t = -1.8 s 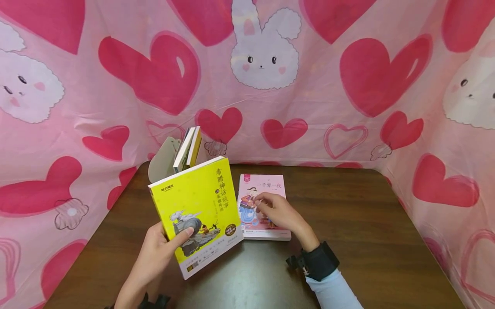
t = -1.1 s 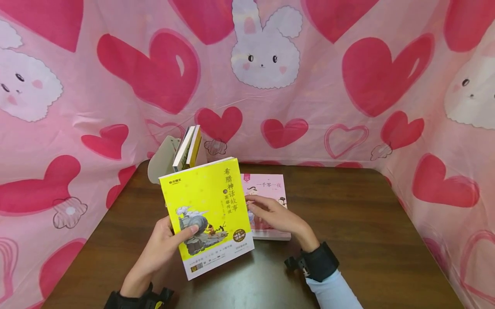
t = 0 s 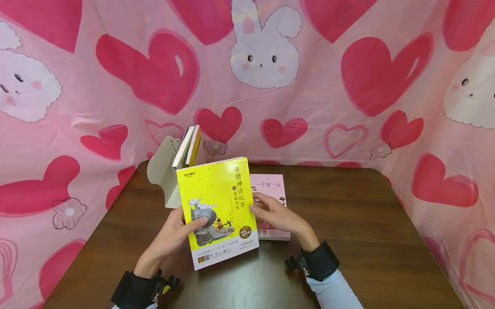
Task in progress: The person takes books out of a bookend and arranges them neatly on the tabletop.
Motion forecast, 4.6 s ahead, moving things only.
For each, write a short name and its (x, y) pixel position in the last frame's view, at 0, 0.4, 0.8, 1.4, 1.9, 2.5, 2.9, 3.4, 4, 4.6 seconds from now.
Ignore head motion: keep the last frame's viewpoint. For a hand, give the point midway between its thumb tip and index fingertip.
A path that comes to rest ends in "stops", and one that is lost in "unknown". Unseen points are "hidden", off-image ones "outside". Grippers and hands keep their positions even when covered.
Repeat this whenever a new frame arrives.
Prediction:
yellow book with boulder illustration: (218, 212) (222, 210) (225, 208) (229, 204) (232, 201) (241, 190) (243, 190) (246, 191) (250, 190) (253, 193)
left hand: (207, 213) (209, 211) (213, 209) (218, 202) (219, 198) (216, 195) (217, 196) (221, 194) (226, 191) (228, 195)
right hand: (246, 205) (245, 205) (246, 204) (251, 200) (255, 196) (264, 188) (266, 187) (269, 187) (271, 187) (275, 189)

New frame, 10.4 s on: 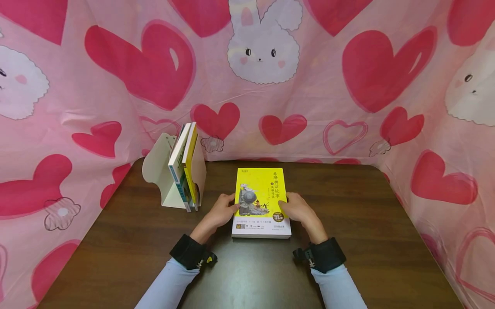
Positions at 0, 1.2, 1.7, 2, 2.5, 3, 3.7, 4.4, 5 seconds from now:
left hand: (238, 201) (230, 197) (218, 198) (201, 195) (171, 186) (176, 182) (180, 182) (179, 185) (179, 187)
right hand: (278, 201) (283, 200) (283, 194) (275, 198) (267, 205) (258, 207) stops

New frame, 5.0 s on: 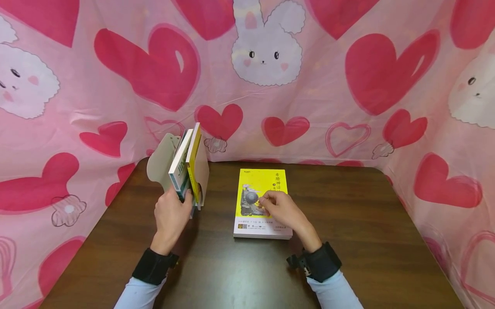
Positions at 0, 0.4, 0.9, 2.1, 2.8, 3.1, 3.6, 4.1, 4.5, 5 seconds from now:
white and teal JINGDIAN book: (183, 170) (181, 173) (181, 174) (178, 179) (174, 182) (171, 185) (169, 189) (168, 196) (168, 200) (169, 207)
left hand: (182, 186) (182, 190) (182, 187) (179, 191) (174, 196) (172, 199) (168, 205) (166, 210) (165, 217) (166, 224)

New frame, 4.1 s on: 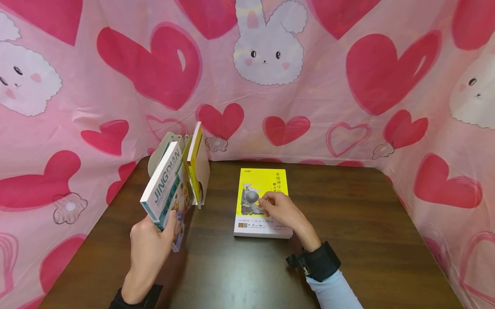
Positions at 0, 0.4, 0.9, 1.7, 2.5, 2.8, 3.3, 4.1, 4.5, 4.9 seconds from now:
white and teal JINGDIAN book: (169, 194) (169, 199) (170, 205) (176, 210) (186, 212) (191, 214) (197, 213) (209, 211) (214, 211) (219, 207)
left hand: (167, 208) (166, 215) (167, 222) (174, 224) (179, 220) (183, 221) (188, 216) (198, 209) (201, 207) (203, 200)
right hand: (259, 206) (259, 206) (258, 206) (259, 206) (255, 209) (246, 215) (239, 211) (237, 212) (238, 207) (242, 204)

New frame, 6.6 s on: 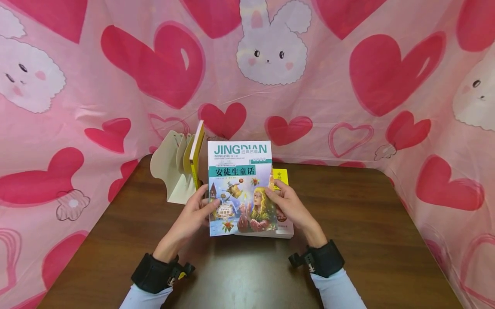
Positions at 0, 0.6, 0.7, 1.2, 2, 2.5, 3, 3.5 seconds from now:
white and teal JINGDIAN book: (241, 188) (247, 184) (248, 184) (252, 182) (257, 184) (259, 187) (263, 188) (265, 191)
left hand: (218, 194) (219, 186) (220, 184) (224, 181) (230, 183) (232, 185) (236, 186) (239, 189)
right hand: (266, 189) (273, 184) (273, 183) (278, 179) (283, 181) (284, 182) (288, 185) (290, 188)

